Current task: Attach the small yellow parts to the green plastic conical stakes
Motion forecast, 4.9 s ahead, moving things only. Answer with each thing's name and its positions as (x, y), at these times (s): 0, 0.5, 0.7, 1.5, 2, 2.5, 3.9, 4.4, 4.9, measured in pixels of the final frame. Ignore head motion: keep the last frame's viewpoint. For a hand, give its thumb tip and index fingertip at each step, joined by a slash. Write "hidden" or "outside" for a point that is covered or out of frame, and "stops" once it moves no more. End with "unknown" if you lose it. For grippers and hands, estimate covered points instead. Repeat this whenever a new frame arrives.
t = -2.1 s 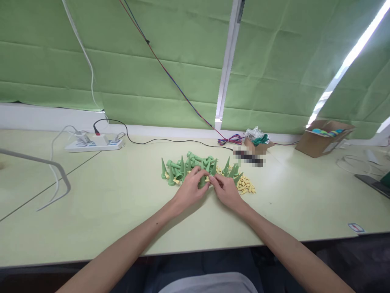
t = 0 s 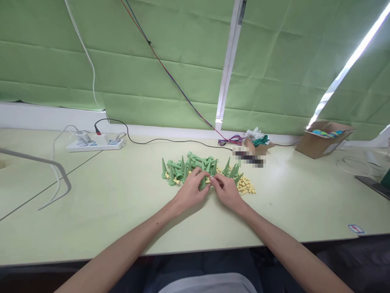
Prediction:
left hand: (209, 183)/(211, 180) (209, 182)/(211, 179) (208, 182)/(211, 179) (209, 183)/(212, 180) (208, 182)/(210, 178) (209, 183)/(211, 180) (211, 184)/(212, 180) (211, 185)/(213, 181) (215, 189)/(214, 180)

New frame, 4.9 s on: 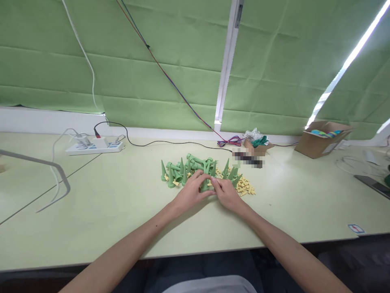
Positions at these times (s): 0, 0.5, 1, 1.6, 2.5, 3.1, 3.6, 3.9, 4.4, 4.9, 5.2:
green plastic conical stake: (204, 186) (205, 184) (206, 185) (207, 186) (206, 187) (207, 187) (207, 187) (207, 187) (206, 185) (209, 190) (213, 186)
left hand: (215, 191)/(213, 182) (213, 187)/(213, 181) (213, 188)/(215, 181) (215, 190)/(216, 180) (213, 192)/(215, 180) (213, 192)/(215, 181) (213, 192)/(215, 181) (213, 193)/(215, 181) (213, 191)/(211, 171) (214, 199)/(215, 173) (215, 195)/(212, 172)

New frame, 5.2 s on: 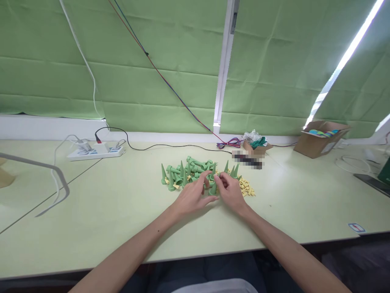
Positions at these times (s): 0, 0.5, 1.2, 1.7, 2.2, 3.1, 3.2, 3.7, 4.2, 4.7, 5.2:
green plastic conical stake: (213, 188) (214, 190) (208, 191) (182, 192) (182, 187) stops
green plastic conical stake: hidden (214, 173) (214, 173) (214, 173) (214, 173) (214, 173) (214, 173) (214, 173) (214, 173) (214, 169) (203, 185)
left hand: (216, 197)/(212, 175) (215, 206)/(201, 209) (215, 216)/(202, 217) (214, 218)/(204, 222) (212, 216)/(204, 218) (216, 213)/(205, 216) (217, 213)/(205, 216) (217, 211)/(205, 214) (217, 209)/(205, 213) (216, 207)/(205, 212) (205, 186)/(203, 182)
right hand: (215, 177)/(221, 186) (214, 178)/(223, 189) (207, 182)/(210, 189) (180, 180)/(187, 188) (176, 178)/(186, 184) (197, 165)/(198, 163) (205, 159)/(205, 156) (223, 156)/(224, 155) (215, 164)/(214, 166) (216, 158)/(217, 162) (208, 173)/(213, 178)

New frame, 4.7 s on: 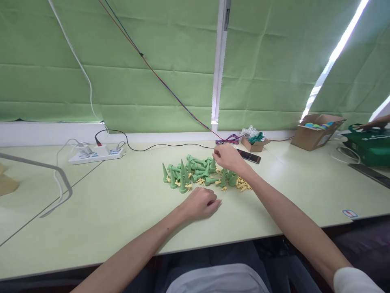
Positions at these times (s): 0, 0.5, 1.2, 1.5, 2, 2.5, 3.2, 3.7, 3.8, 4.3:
green plastic conical stake: (213, 165) (203, 180) (205, 182) (204, 183) (203, 182) (204, 182) (205, 181) stops
left hand: (217, 201)/(206, 206) (205, 182)/(203, 178) (208, 187)/(206, 186) (206, 189)/(204, 187) (205, 187)/(203, 184) (208, 186)/(205, 184) stops
right hand: (215, 154)/(216, 159) (208, 169)/(212, 174) (218, 182)/(222, 189) (219, 188)/(217, 190) (219, 188)/(220, 190) (247, 183)/(243, 184) (241, 188)/(237, 180) (241, 188)/(239, 184) (241, 188)/(239, 185) (238, 187)/(239, 186)

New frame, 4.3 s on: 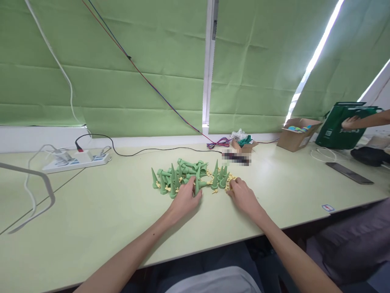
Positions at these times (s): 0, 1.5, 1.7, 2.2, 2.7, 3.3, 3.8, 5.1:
left hand: (201, 190)/(198, 188) (196, 191)/(197, 185) (191, 192)/(196, 181) (196, 190)/(197, 183) (198, 182)/(196, 182) (199, 181)/(196, 182) (197, 175)/(193, 179) (194, 174)/(192, 176)
right hand: (229, 190)/(231, 189) (203, 191)/(202, 195) (195, 189)/(193, 191) (199, 186)/(193, 186) (201, 182)/(202, 183) (200, 184)/(201, 184) (201, 181)/(198, 181) (200, 183)/(199, 185)

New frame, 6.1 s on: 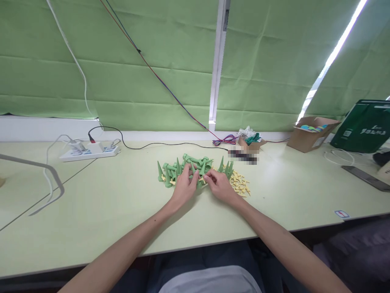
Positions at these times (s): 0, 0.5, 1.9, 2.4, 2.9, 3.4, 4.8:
green plastic conical stake: (199, 181) (200, 181) (201, 180) (205, 182) (203, 173) (201, 176) (204, 178)
small yellow plastic part: (204, 180) (204, 178) (205, 174) stops
left hand: (199, 171)/(197, 171) (200, 172)/(199, 172) (200, 170)/(196, 185) (205, 175)/(200, 183) (204, 179)/(203, 175) (197, 166)/(200, 183) (203, 176)/(204, 177)
right hand: (204, 176)/(206, 182) (203, 178)/(207, 185) (207, 173)/(209, 182) (209, 171)/(214, 180) (210, 170)/(213, 180) (208, 172)/(209, 180) (209, 172)/(214, 182)

